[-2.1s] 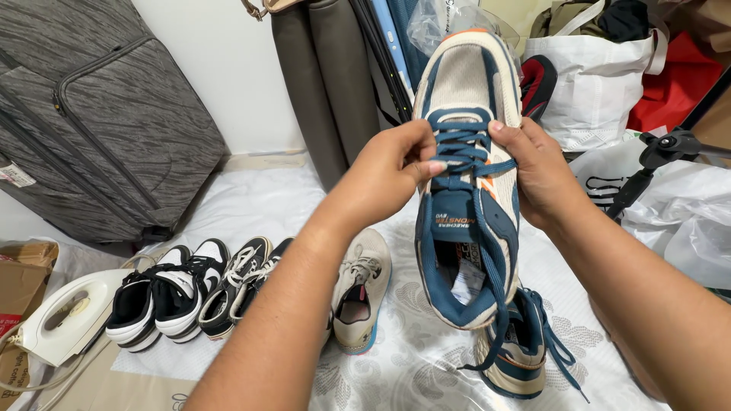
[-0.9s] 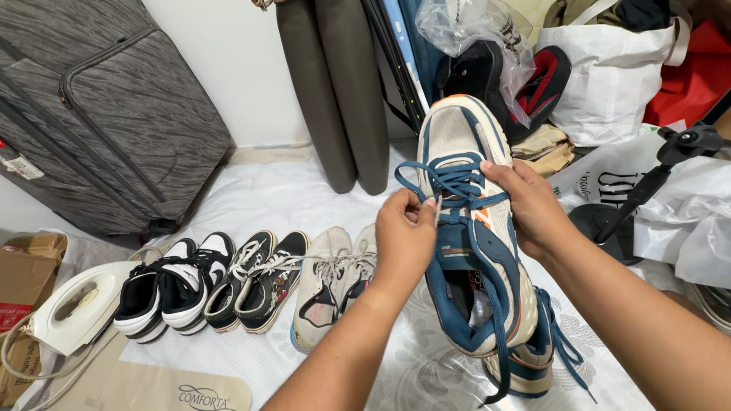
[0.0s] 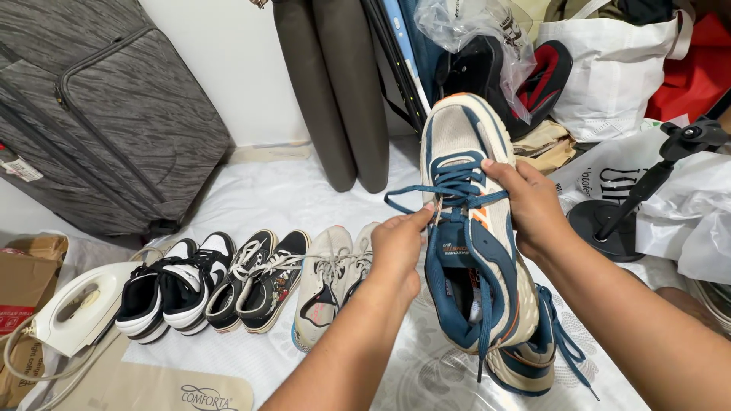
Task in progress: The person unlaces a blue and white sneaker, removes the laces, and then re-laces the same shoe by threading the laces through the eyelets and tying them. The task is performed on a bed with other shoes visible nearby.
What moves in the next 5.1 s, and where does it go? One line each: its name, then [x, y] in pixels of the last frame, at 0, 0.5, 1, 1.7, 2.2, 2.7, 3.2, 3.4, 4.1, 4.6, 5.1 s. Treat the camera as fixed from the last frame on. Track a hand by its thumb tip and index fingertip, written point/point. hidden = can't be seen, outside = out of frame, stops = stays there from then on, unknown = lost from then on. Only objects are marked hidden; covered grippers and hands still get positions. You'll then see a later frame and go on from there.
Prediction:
blue and white sneaker: [475, 223] [481, 223] [474, 219] [483, 236] [470, 209] [439, 128] [448, 115] [450, 127] [442, 144] [456, 156] [461, 155]
blue shoelace: [450, 187] [457, 188] [451, 177] [459, 199] [464, 171] [431, 101] [435, 75] [446, 87] [436, 106] [454, 122] [464, 119]
left hand: [428, 206]/[425, 221] [386, 204]/[377, 225] [431, 201]/[429, 207] [379, 200]/[357, 186] [435, 215]/[423, 229] [408, 160]/[397, 162] [412, 137]/[397, 133] [421, 150]/[403, 145] [414, 171]/[403, 164] [419, 193]/[406, 186] [419, 186]/[412, 183]
right hand: [489, 166]/[484, 172] [506, 167]/[495, 169] [499, 162]/[490, 168] [510, 178]/[499, 180] [505, 153]/[488, 169] [462, 186]/[438, 181] [468, 110]/[489, 84] [475, 103]/[489, 101] [467, 130]/[473, 122] [488, 117]/[493, 114] [502, 156]/[496, 140]

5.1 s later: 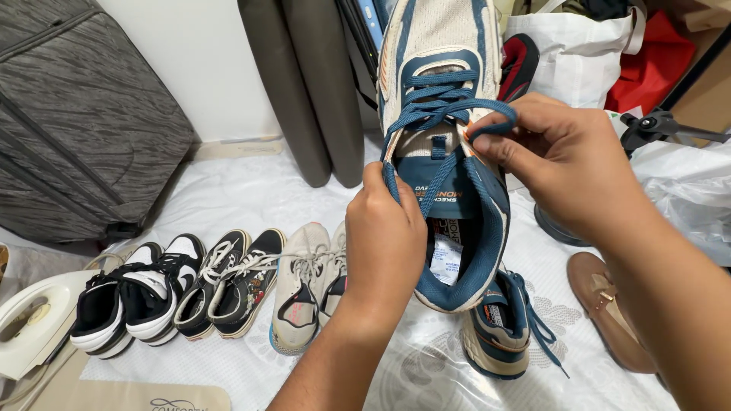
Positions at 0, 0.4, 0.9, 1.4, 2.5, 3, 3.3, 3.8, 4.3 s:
blue and white sneaker: [443, 146] [458, 159] [453, 179] [469, 212] [398, 229] [393, 229] [386, 226] [372, 225] [374, 203]
blue shoelace: [445, 108] [467, 129] [468, 151] [476, 181] [409, 197] [398, 194] [393, 192] [381, 192] [363, 170]
left hand: [402, 179]/[394, 176] [410, 193]/[400, 186] [413, 215]/[404, 213] [433, 247]/[423, 248] [360, 255]/[356, 251] [351, 254]/[349, 252] [346, 252]/[345, 251] [332, 247]/[330, 248] [336, 230]/[334, 231]
right hand: [484, 146]/[477, 130] [541, 108]/[518, 125] [569, 125]/[555, 124] [538, 179]/[525, 178] [509, 143]/[493, 160] [458, 187]/[451, 192] [438, 203]/[434, 208] [480, 157]/[471, 166] [409, 229]/[432, 187]

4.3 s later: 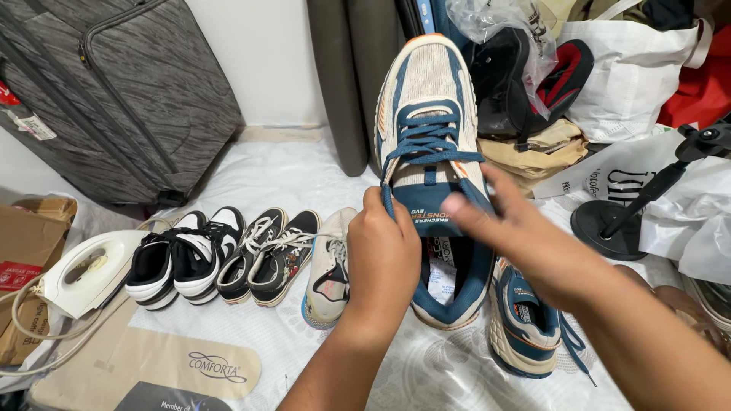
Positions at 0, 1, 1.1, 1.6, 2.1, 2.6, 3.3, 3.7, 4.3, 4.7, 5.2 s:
blue and white sneaker: [434, 177] [451, 166] [453, 164] [464, 154] [463, 154] [466, 156] [456, 180] [460, 196] [473, 185] [473, 184] [488, 174]
blue shoelace: [427, 146] [445, 127] [450, 128] [472, 126] [459, 124] [465, 133] [451, 142] [439, 169] [437, 154] [440, 151] [446, 141]
left hand: [397, 199]/[392, 202] [430, 144]/[414, 142] [431, 132]/[416, 141] [459, 140]/[458, 127] [445, 135]/[430, 142] [438, 114]/[427, 106] [434, 153]/[428, 150] [399, 123]/[402, 146] [318, 111]/[341, 128] [342, 148]/[384, 166] [327, 144]/[333, 162]
right hand: [466, 204]/[483, 173] [511, 185]/[505, 163] [515, 186]/[508, 165] [530, 183]/[523, 159] [532, 184]/[526, 159] [530, 196]/[521, 158] [521, 194]/[515, 181] [521, 201]/[515, 182] [541, 186]/[535, 172] [544, 189]/[536, 181] [558, 177]/[552, 173]

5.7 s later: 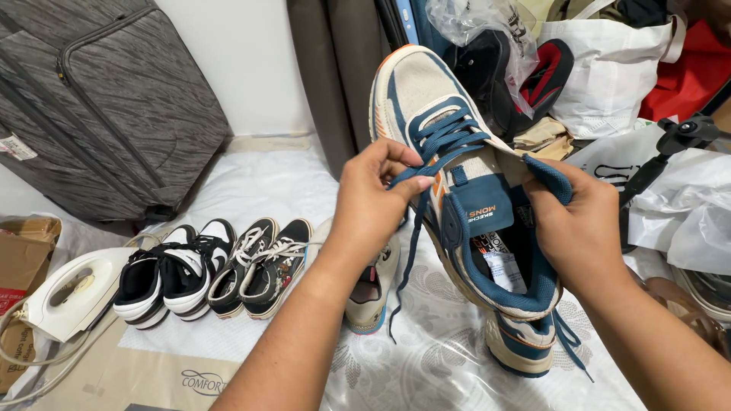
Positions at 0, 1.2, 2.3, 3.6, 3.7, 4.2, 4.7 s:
blue and white sneaker: [466, 183] [464, 151] [468, 159] [429, 176] [423, 173] [441, 157] [413, 161]
blue shoelace: [443, 148] [439, 108] [475, 130] [446, 139] [443, 137] [439, 105] [437, 114]
left hand: [423, 179]/[412, 163] [441, 212]/[422, 209] [417, 231]/[398, 218] [389, 246]/[374, 237] [388, 243]/[374, 236] [401, 223]/[379, 214] [378, 217]/[364, 212]
right hand: [526, 183]/[522, 172] [529, 142]/[515, 121] [576, 93]/[542, 90] [643, 72]/[640, 85] [597, 115]/[602, 110] [522, 113]/[524, 106] [662, 95]/[676, 68]

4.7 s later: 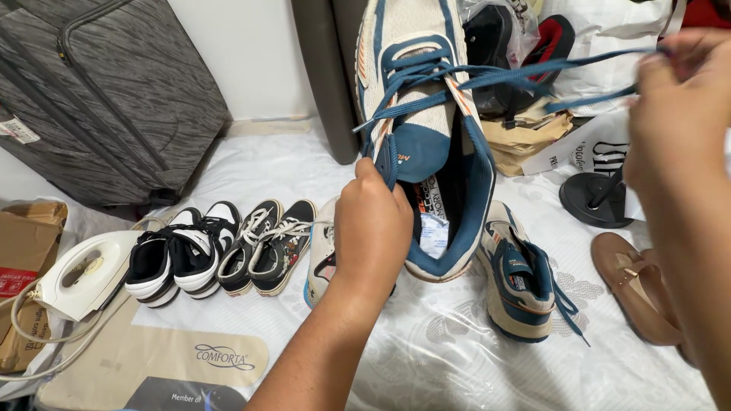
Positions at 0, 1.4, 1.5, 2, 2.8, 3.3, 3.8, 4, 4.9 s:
blue and white sneaker: [425, 128] [444, 136] [453, 137] [466, 132] [473, 141] [470, 153] [470, 135] [467, 132] [469, 149]
blue shoelace: [445, 85] [440, 110] [448, 107] [466, 98] [481, 113] [477, 122] [459, 100] [453, 97] [464, 107]
left hand: [391, 184]/[377, 180] [432, 200]/[410, 191] [455, 200]/[420, 196] [453, 115]/[441, 104] [485, 96]/[474, 91] [462, 114]/[455, 99] [446, 110]/[428, 101] [446, 114]/[423, 121] [442, 113]/[431, 110]
right hand: [664, 58]/[678, 31] [495, 170]/[497, 148] [506, 162]/[504, 145] [525, 156]/[521, 139] [527, 163]/[522, 138] [524, 167]/[518, 141] [536, 147]/[531, 128] [532, 146]/[528, 127] [527, 152]/[525, 134]

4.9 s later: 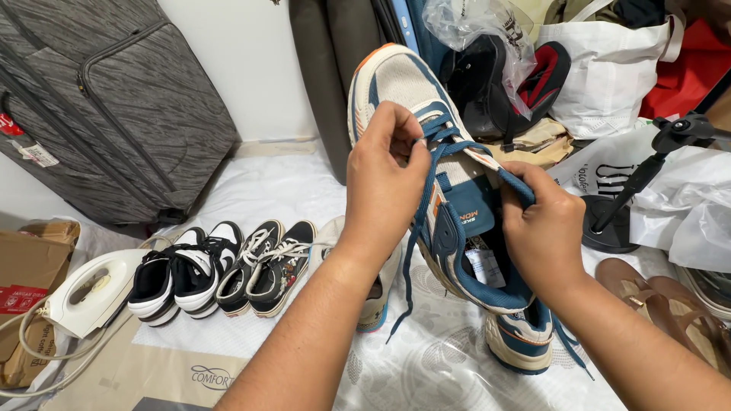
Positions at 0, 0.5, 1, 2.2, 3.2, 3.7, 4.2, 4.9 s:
blue and white sneaker: [451, 180] [455, 181] [465, 175] [478, 175] [495, 186] [486, 192] [435, 194] [450, 185]
blue shoelace: [439, 144] [427, 158] [432, 146] [416, 150] [416, 163] [402, 168] [394, 164] [409, 168]
left hand: [418, 149]/[406, 147] [405, 155]/[386, 161] [360, 123]/[371, 143] [274, 164]/[307, 159] [231, 225]/[246, 215] [198, 221]/[209, 197] [376, 182]/[366, 180] [363, 208]/[344, 203]
right hand: [507, 185]/[505, 167] [523, 167]/[522, 155] [529, 168]/[534, 160] [546, 167]/[550, 159] [559, 180]/[565, 179] [542, 192]/[550, 188] [496, 197]/[500, 194] [513, 187]/[514, 182]

